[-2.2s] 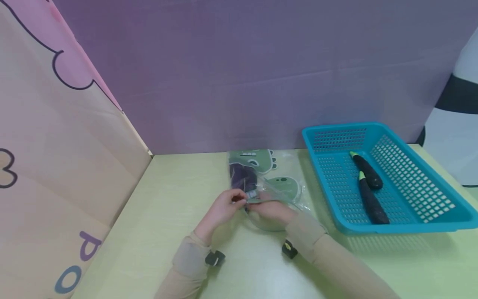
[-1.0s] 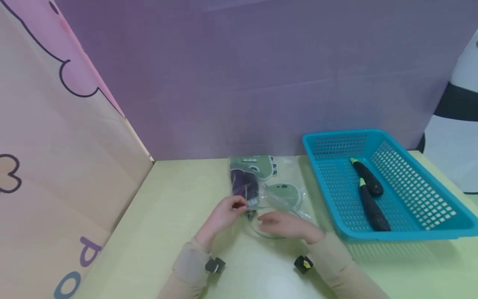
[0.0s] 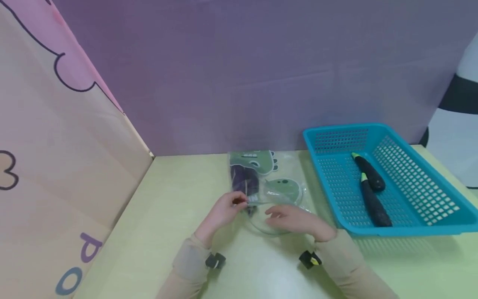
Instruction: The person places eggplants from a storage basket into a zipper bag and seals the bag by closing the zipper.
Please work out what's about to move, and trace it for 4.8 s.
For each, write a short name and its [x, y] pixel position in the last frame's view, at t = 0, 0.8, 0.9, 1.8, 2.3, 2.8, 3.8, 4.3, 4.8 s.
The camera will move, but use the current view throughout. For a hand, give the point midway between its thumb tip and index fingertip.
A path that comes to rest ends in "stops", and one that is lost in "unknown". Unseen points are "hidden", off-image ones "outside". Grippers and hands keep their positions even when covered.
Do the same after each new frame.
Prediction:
right hand: [266, 217] [274, 206] [276, 205] [286, 195] [299, 181] [317, 170] [344, 162] [354, 167] [363, 177]

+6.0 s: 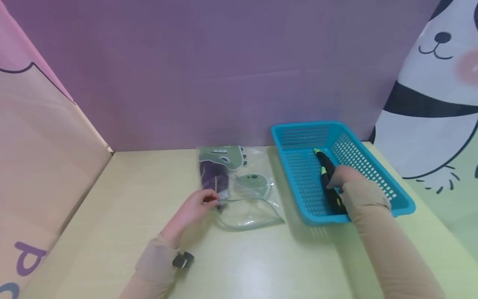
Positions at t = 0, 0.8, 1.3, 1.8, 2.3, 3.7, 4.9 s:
long dark eggplant with green stem: [331, 194] [330, 195] [328, 195] [326, 195] [321, 189] [323, 156] [318, 152]
right hand: [330, 185] [329, 188] [333, 189] [326, 191] [320, 184] [318, 152] [318, 148]

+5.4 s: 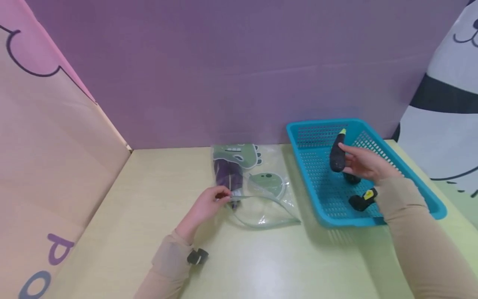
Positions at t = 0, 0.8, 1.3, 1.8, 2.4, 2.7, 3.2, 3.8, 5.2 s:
long dark eggplant with green stem: [338, 153] [327, 151] [313, 151] [303, 156] [286, 177] [277, 190] [268, 208] [266, 223] [257, 224]
right hand: [339, 145] [327, 144] [313, 144] [303, 147] [281, 166] [273, 179] [263, 198] [259, 214] [253, 219]

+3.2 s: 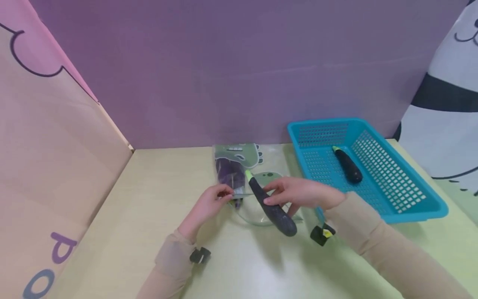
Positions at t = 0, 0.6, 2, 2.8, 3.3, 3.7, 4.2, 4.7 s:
long dark eggplant with green stem: [270, 207] [268, 221] [259, 223] [254, 207] [250, 199] [246, 197] stops
right hand: [265, 197] [261, 213] [255, 217] [253, 201] [250, 196] [246, 194] [243, 196] [242, 193]

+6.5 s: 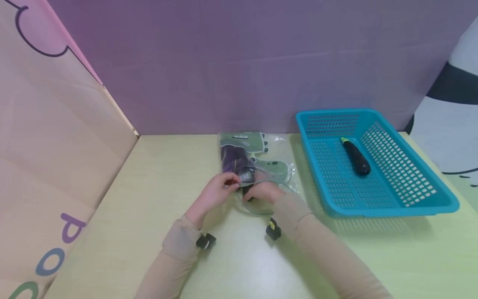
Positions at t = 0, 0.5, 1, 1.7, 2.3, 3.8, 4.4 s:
right hand: [245, 189] [246, 184] [246, 186] [250, 192] [253, 200] [268, 187] [272, 185]

